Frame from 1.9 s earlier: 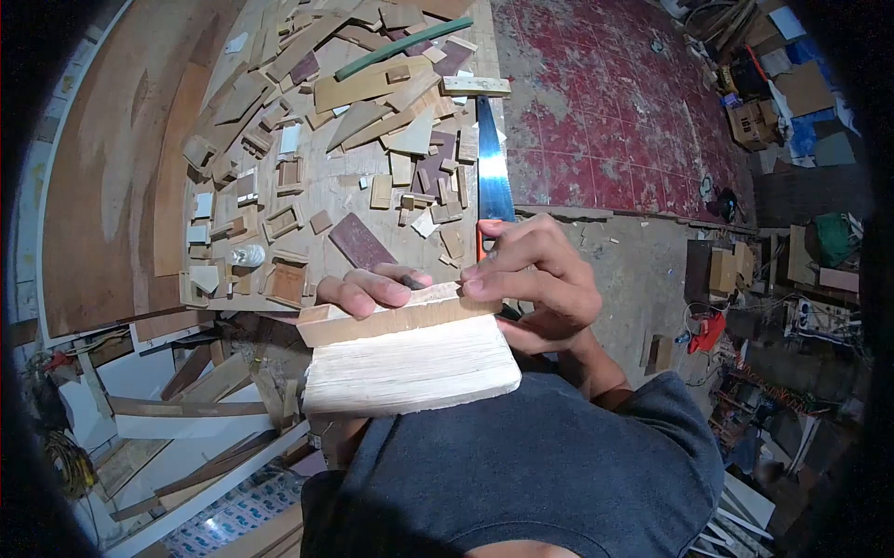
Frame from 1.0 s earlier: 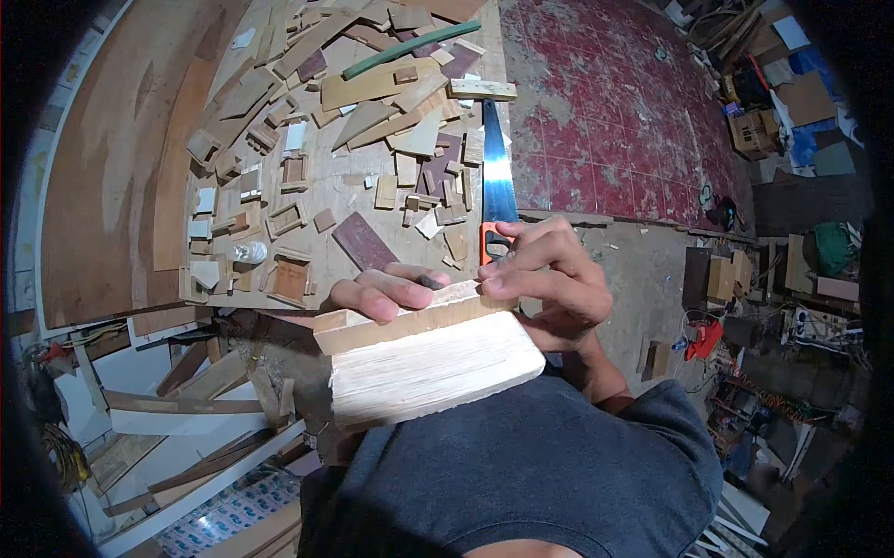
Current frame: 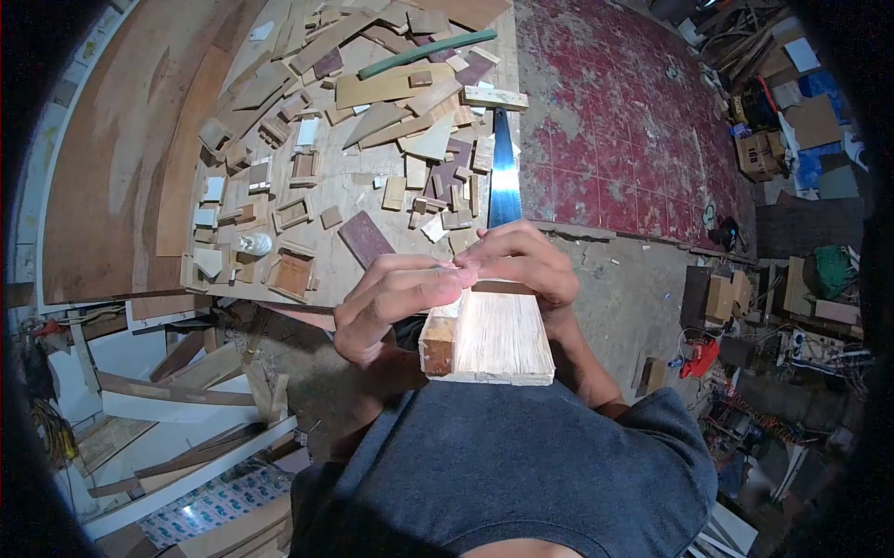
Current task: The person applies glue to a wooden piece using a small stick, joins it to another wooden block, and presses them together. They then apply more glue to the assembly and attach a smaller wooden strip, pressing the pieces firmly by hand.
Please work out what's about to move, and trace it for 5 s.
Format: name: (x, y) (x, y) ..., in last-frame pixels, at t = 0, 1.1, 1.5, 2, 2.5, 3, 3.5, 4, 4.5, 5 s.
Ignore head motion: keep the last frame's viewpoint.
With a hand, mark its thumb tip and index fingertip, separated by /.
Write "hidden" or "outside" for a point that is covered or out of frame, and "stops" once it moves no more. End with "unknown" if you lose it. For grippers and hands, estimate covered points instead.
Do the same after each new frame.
pale wooden board with glued edge strip: (485, 332) (452, 365) (455, 375) (456, 334) (449, 324) (449, 322) (457, 323) stops
left hand: (474, 353)/(452, 284) (394, 374)/(409, 313) (403, 388)/(416, 330) (380, 395)/(410, 292) (404, 353)/(353, 285) (406, 362)/(338, 304) (410, 360)/(336, 307) stops
right hand: (471, 316)/(470, 265) (492, 330)/(492, 290) (488, 336)/(495, 302) (521, 327)/(530, 346) (515, 328)/(540, 289) (577, 357)/(538, 240) (532, 334)/(524, 251) (531, 334)/(525, 257) (531, 329)/(523, 259) (530, 326)/(523, 255)

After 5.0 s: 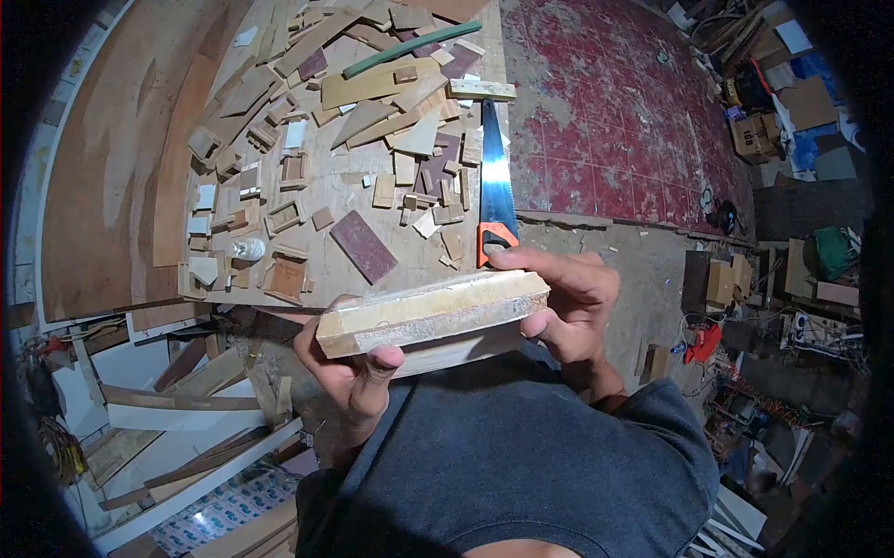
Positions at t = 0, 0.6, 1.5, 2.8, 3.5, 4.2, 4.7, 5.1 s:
pale wooden board with glued edge strip: (434, 321) (431, 308) (430, 307) (444, 326) (444, 337) (430, 299) (425, 270) (428, 269)
left hand: (389, 357)/(316, 307) (397, 348)/(321, 305) (388, 339)/(322, 304) (443, 360)/(411, 302) (438, 362)/(413, 314) (416, 315)/(408, 282) (387, 255)/(414, 243) (390, 269)/(414, 255)
right hand: (508, 326)/(499, 251) (502, 300)/(487, 251) (498, 301)/(489, 256) (485, 336)/(480, 285) (483, 353)/(476, 299) (463, 314)/(464, 272) (455, 262)/(444, 254) (456, 243)/(446, 242)

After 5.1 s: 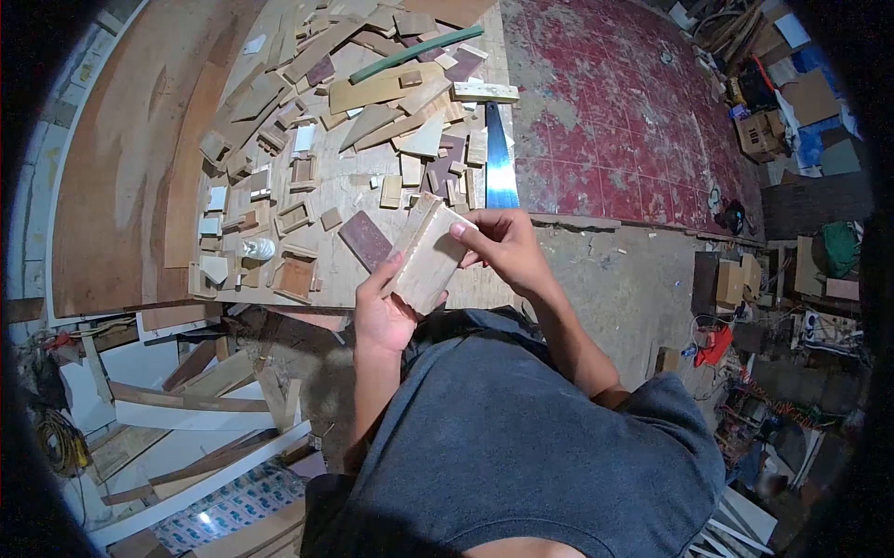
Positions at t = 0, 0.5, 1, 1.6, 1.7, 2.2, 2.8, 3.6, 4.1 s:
pale wooden board with glued edge strip: (427, 255) (429, 263) (433, 275) (417, 280) (411, 280) (360, 302) (346, 319) (296, 320) (283, 372)
left hand: (390, 255)/(415, 244) (383, 268)/(410, 260) (405, 256)/(425, 253) (391, 254)/(427, 246) (381, 256)/(412, 248) (326, 288)/(341, 273) (313, 321)/(320, 305) (276, 337)/(281, 319) (269, 395)/(272, 381)
right hand: (453, 227)/(444, 228) (453, 217)/(451, 238) (447, 220)/(447, 248) (451, 229)/(453, 265) (458, 224)/(456, 260) (468, 244)/(472, 250) (460, 270)/(465, 263) (410, 224)/(412, 217) (350, 198)/(351, 197)

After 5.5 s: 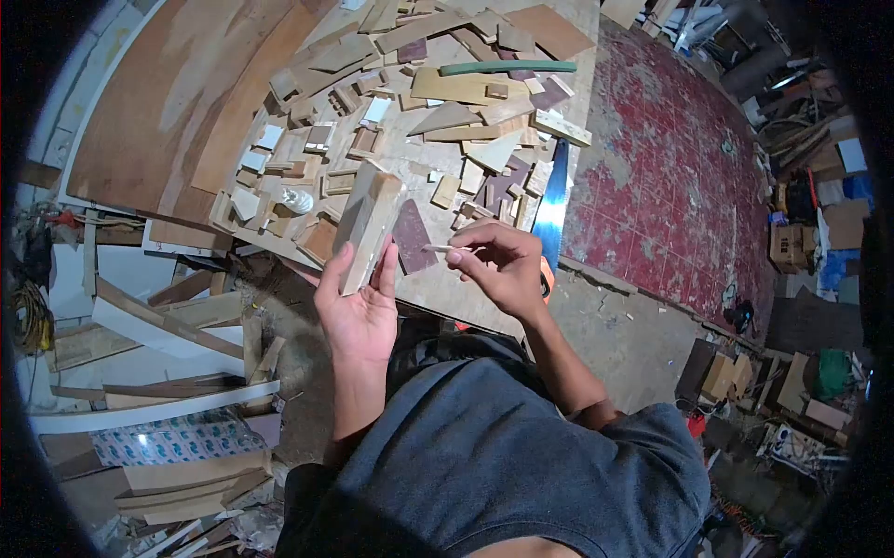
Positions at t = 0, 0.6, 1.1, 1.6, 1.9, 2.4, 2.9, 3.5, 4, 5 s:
pale wooden board with glued edge strip: (365, 226) (414, 219) (431, 232) (426, 247) (429, 256) (423, 266) (422, 266) (428, 266) (425, 263) (428, 258)
small thin wooden glue stick: (446, 248) (437, 268) (467, 253) (457, 286) (469, 270) (461, 281) (463, 281) (471, 281) (466, 273) (472, 262)
left hand: (344, 244)/(358, 231) (386, 244)/(404, 227) (401, 257)/(419, 239) (396, 274)/(416, 253) (398, 283)/(417, 265) (389, 298)/(414, 271) (387, 298)/(414, 274) (391, 295)/(418, 270) (393, 288)/(413, 272) (396, 283)/(416, 269)
right hand: (452, 255)/(452, 244) (447, 273)/(447, 256) (478, 255)/(479, 244) (471, 287)/(471, 274) (479, 275)/(480, 264) (471, 284)/(472, 272) (473, 286)/(474, 274) (482, 284)/(483, 272) (478, 274)/(481, 261) (483, 261)/(485, 251)

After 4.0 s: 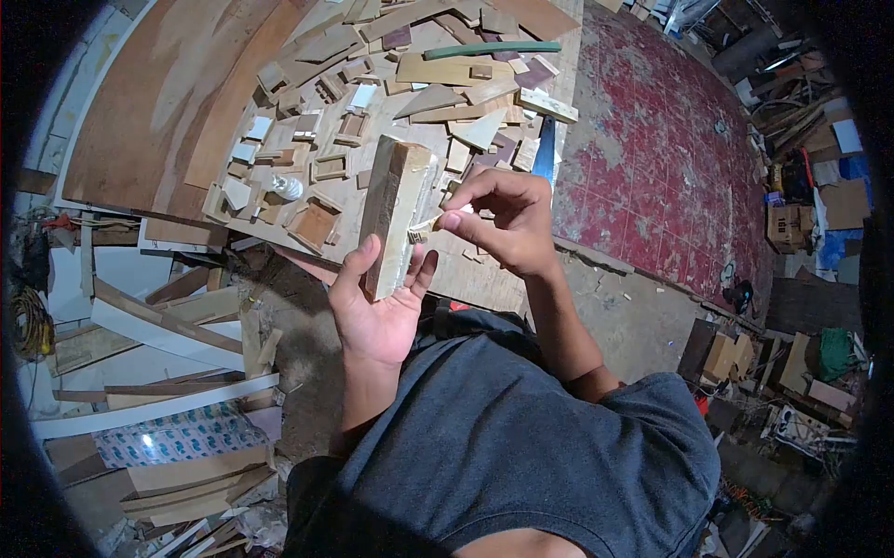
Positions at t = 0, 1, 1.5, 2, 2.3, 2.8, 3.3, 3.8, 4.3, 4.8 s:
pale wooden board with glued edge strip: (395, 215) (397, 210) (386, 208) (379, 209) (379, 212) (381, 212) (390, 211) (393, 210) (384, 238) (381, 290)
small thin wooden glue stick: (434, 220) (441, 210) (428, 245) (416, 256) (416, 257) (420, 243) (427, 231) (440, 214) (490, 233) (475, 274)
left hand: (363, 240)/(384, 225) (366, 235)/(387, 222) (355, 238)/(382, 213) (348, 234)/(375, 210) (350, 237)/(378, 214) (352, 238)/(383, 214) (357, 236)/(389, 209) (361, 242)/(387, 211) (344, 260)/(372, 222) (339, 332)/(357, 202)
right hand: (446, 221)/(449, 208) (452, 208)/(454, 199) (439, 240)/(439, 231) (423, 258)/(427, 247) (428, 253)/(430, 244) (430, 242)/(438, 231) (435, 231)/(441, 222) (450, 214)/(459, 204) (504, 231)/(521, 217) (504, 275)/(513, 255)

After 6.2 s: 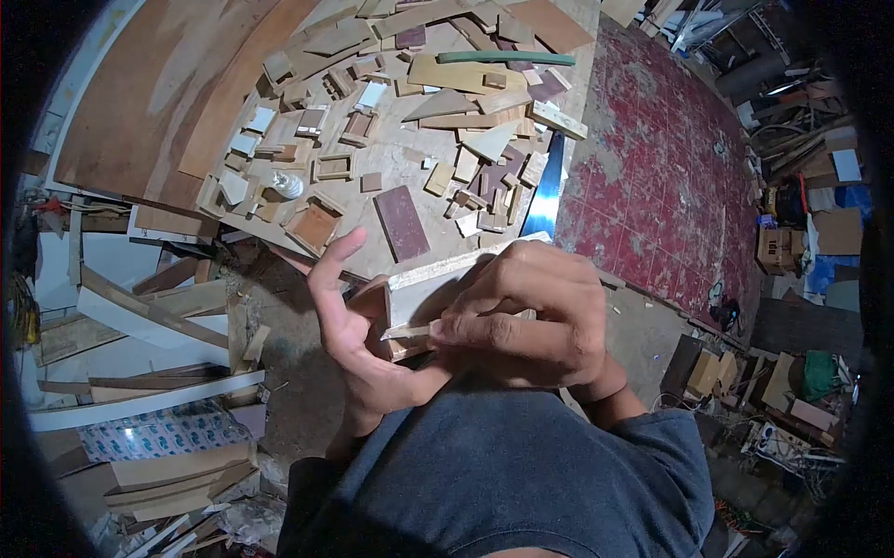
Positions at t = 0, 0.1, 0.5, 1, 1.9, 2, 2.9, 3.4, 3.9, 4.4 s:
pale wooden board with glued edge strip: (450, 296) (449, 296) (459, 297) (459, 302) (480, 287) (481, 283) (498, 271) (494, 273) (521, 285) (533, 302)
small thin wooden glue stick: (415, 332) (417, 330) (458, 319) (531, 302) (496, 301) (516, 295) (566, 275) (555, 276) (580, 281) (600, 284)
left hand: (472, 326)/(348, 225) (476, 324)/(349, 226) (459, 334)/(336, 230) (458, 342)/(331, 233) (475, 322)/(373, 203) (476, 320)/(373, 201) (501, 310)/(363, 187) (486, 313)/(368, 193) (519, 329)/(383, 207) (527, 344)/(396, 249)
right hand: (478, 356)/(456, 325) (482, 354)/(458, 325) (507, 333)/(503, 320) (562, 305)/(572, 302) (536, 312)/(531, 299) (549, 301)/(551, 291) (586, 284)/(588, 275) (589, 279)/(591, 276) (604, 285)/(611, 278) (621, 286)/(628, 283)

